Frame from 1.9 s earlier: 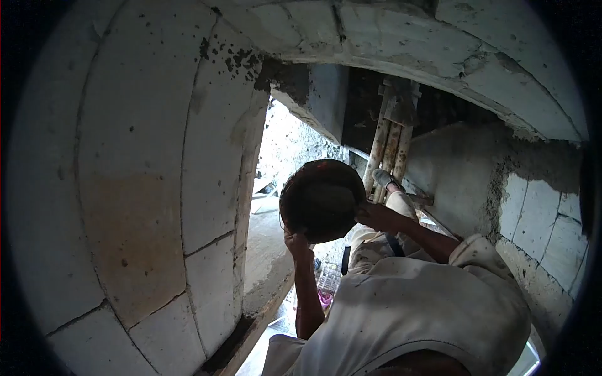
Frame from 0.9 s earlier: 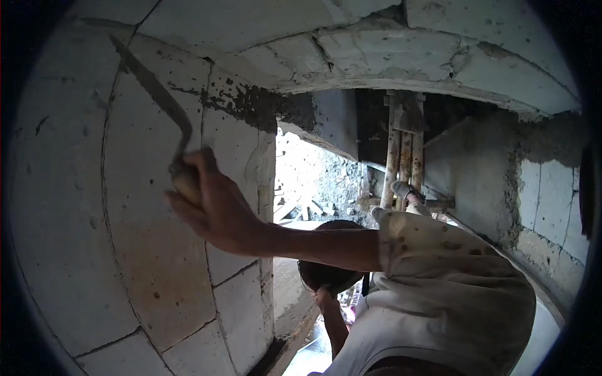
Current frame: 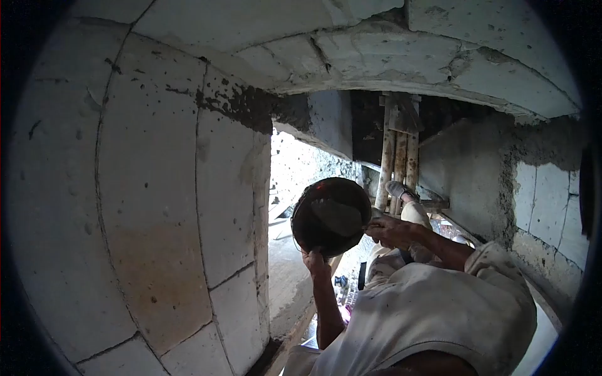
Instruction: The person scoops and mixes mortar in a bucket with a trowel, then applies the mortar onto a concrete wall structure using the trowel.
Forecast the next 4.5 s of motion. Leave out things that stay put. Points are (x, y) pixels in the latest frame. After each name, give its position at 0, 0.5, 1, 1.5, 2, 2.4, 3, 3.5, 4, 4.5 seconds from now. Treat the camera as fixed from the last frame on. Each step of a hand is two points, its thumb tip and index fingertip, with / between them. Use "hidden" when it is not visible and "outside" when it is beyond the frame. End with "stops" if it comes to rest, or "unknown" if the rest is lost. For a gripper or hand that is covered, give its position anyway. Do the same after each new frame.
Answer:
round black mortar bucket: (331, 217) (330, 237) (329, 258) (334, 228) (331, 219) (328, 245) (335, 246) (333, 223) (332, 221) (335, 245)
steel trowel with wooden handle: (350, 222) (389, 147) (301, 202) (347, 228) (372, 190) (333, 134) (355, 232) (355, 223) (421, 160) (202, 157)
left hand: (320, 244)/(312, 236) (320, 261)/(312, 253) (326, 280)/(321, 271) (315, 249)/(305, 239) (319, 242)/(311, 234) (318, 264)/(307, 255) (324, 270)/(317, 262) (315, 248)/(304, 235) (319, 249)/(310, 238) (323, 277)/(314, 269)
right hand: (368, 231)/(370, 233) (357, 173)/(368, 169) (321, 238)/(322, 218) (361, 238)/(363, 231) (393, 219)/(387, 217) (298, 178)/(306, 170) (376, 248)/(375, 242) (373, 238)/(370, 232) (401, 204)/(407, 194) (218, 238)/(220, 206)

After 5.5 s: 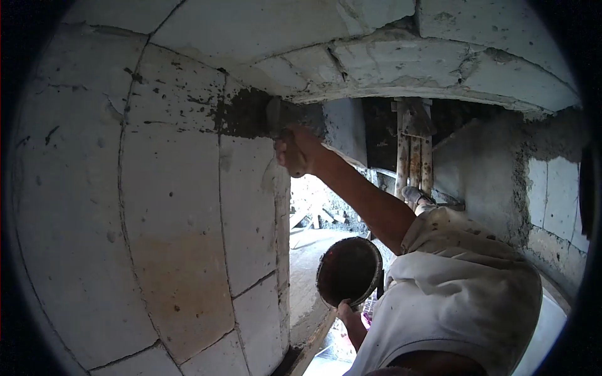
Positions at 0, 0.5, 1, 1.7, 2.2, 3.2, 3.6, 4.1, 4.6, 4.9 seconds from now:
round black mortar bucket: (349, 273) (346, 262) (355, 242) (353, 219) (352, 240) (364, 254) (360, 252) (373, 245) (366, 264) (360, 253)
steel trowel with wooden handle: (277, 129) (217, 175) (377, 227) (375, 213) (367, 144) (322, 134) (301, 140) (331, 157) (270, 145) (315, 178)
left hand: (352, 297)/(345, 293) (345, 288)/(342, 284) (339, 265)/(328, 253) (344, 243)/(336, 234) (347, 261)/(341, 256) (362, 276)/(352, 272) (359, 271)/(351, 267) (370, 268)/(361, 263) (366, 283)/(355, 277) (354, 280)/(349, 274)
right hand: (285, 124)/(278, 136) (256, 183)/(257, 196) (390, 231)/(391, 224) (390, 224)/(390, 226) (349, 164)/(353, 163) (328, 132)/(322, 140) (312, 143)/(306, 153) (339, 157)/(333, 166) (277, 149)/(269, 164) (339, 201)/(341, 205)

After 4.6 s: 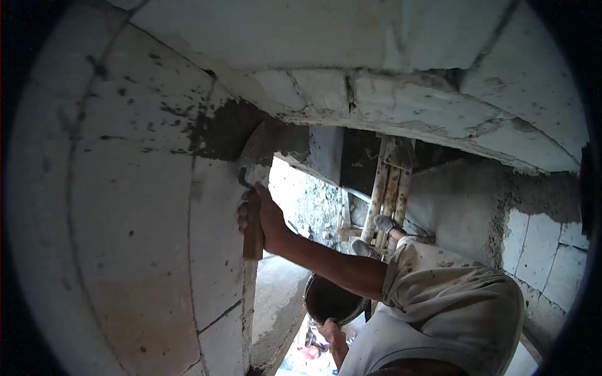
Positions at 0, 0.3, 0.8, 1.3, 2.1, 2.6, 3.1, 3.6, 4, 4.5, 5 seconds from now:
round black mortar bucket: (335, 297) (330, 287) (336, 271) (324, 279) (320, 287) (319, 308) (323, 290) (331, 282) (325, 269) (314, 302) (323, 303)
steel trowel with wooden handle: (252, 174) (301, 225) (356, 261) (342, 292) (511, 216) (102, 375) (354, 276) (359, 282) (358, 277) (307, 189) (324, 281)
left hand: (333, 316)/(322, 308) (322, 313)/(317, 306) (312, 286)/(301, 274) (296, 294)/(287, 286) (302, 309)/(286, 293) (303, 329)/(290, 317) (304, 308)/(290, 292) (310, 301)/(296, 282) (308, 295)/(291, 277) (301, 321)/(284, 305) (309, 323)/(294, 309)
right hand: (260, 181)/(248, 196) (325, 255)/(325, 255) (369, 267)/(369, 261) (356, 296)/(361, 294) (431, 253)/(446, 223) outside (366, 278)/(371, 270) (369, 290)/(372, 292) (378, 286)/(366, 295) (285, 223)/(290, 212) (343, 304)/(347, 293)

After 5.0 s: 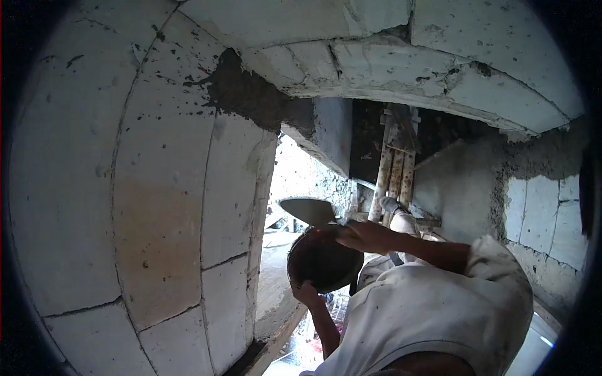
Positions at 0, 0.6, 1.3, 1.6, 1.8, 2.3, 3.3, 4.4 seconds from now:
round black mortar bucket: (325, 258) (319, 225) (325, 225) (316, 252) (315, 264) (322, 270) (320, 264) (332, 249)
steel trowel with wooden handle: (322, 217) (342, 236) (419, 163) (276, 126) (225, 84) (309, 151) (231, 171) (349, 257)
left hand: (311, 279)/(297, 265) (299, 244)/(287, 227) (308, 244)/(296, 228) (304, 262)/(292, 247) (306, 280)/(291, 264) (309, 292)/(299, 281) (306, 288)/(296, 278) (314, 265)/(304, 248)
right hand: (340, 238)/(344, 234) (355, 241)/(357, 243) (401, 194)/(400, 192) (257, 141)/(261, 139) (208, 157)/(212, 133) (322, 152)/(319, 161) (270, 208)/(277, 194) (364, 260)/(360, 253)

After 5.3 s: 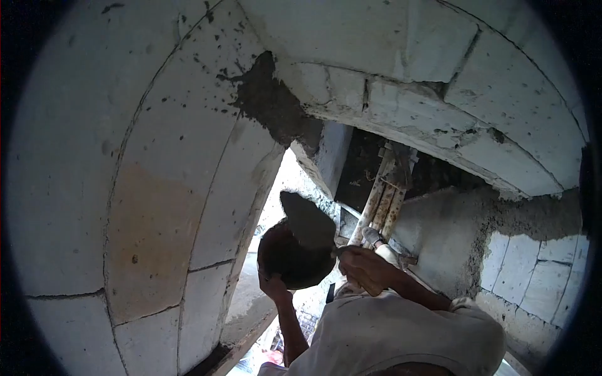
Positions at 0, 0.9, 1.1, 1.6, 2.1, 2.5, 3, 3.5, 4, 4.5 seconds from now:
round black mortar bucket: (295, 254) (303, 288) (305, 272) (320, 258) (316, 247) (301, 266) (304, 301) (304, 266) (318, 272) (308, 269)
steel trowel with wooden handle: (321, 238) (227, 203) (335, 254) (322, 272) (336, 259) (495, 175) hidden (356, 210) (339, 264) (319, 284)
left hand: (279, 272)/(265, 256) (288, 300)/(274, 284) (283, 289)/(273, 272) (293, 265)/(288, 245) (291, 266)/(280, 248) (281, 285)/(268, 267) (285, 308)/(271, 294) (285, 282)/(269, 266) (297, 289)/(286, 271) (286, 287)/(278, 268)
right hand: (345, 257)/(336, 261) (256, 258)/(247, 228) (354, 268)/(352, 259) (332, 278)/(339, 282) (354, 268)/(351, 277) (434, 198)/(439, 188) outside/(83, 337) (369, 227)/(361, 235) (349, 269)/(348, 259) (337, 293)/(336, 287)

